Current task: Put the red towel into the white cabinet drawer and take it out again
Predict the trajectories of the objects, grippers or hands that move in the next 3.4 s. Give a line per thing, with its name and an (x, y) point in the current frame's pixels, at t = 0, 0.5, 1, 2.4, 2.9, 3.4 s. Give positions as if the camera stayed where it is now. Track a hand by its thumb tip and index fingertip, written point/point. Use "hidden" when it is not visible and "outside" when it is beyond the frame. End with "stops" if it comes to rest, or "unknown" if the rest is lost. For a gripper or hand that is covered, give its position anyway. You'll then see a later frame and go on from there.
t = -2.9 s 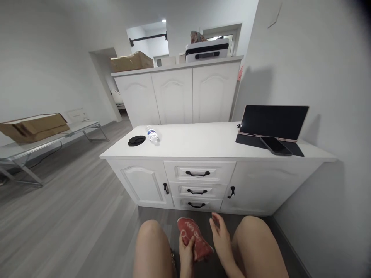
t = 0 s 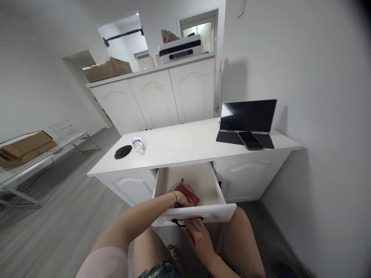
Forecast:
red towel: (187, 195) (192, 182) (197, 173) (187, 196) (184, 188) (179, 180)

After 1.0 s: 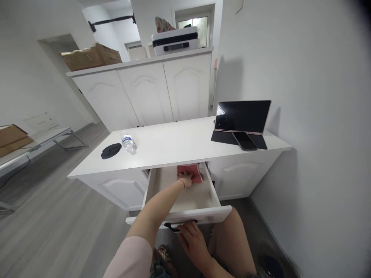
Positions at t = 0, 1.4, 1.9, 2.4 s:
red towel: (191, 173) (181, 197) (177, 189) (173, 181)
left hand: (195, 184)/(195, 174) (168, 210)/(173, 213) (166, 200)/(174, 200) (172, 185)/(173, 184)

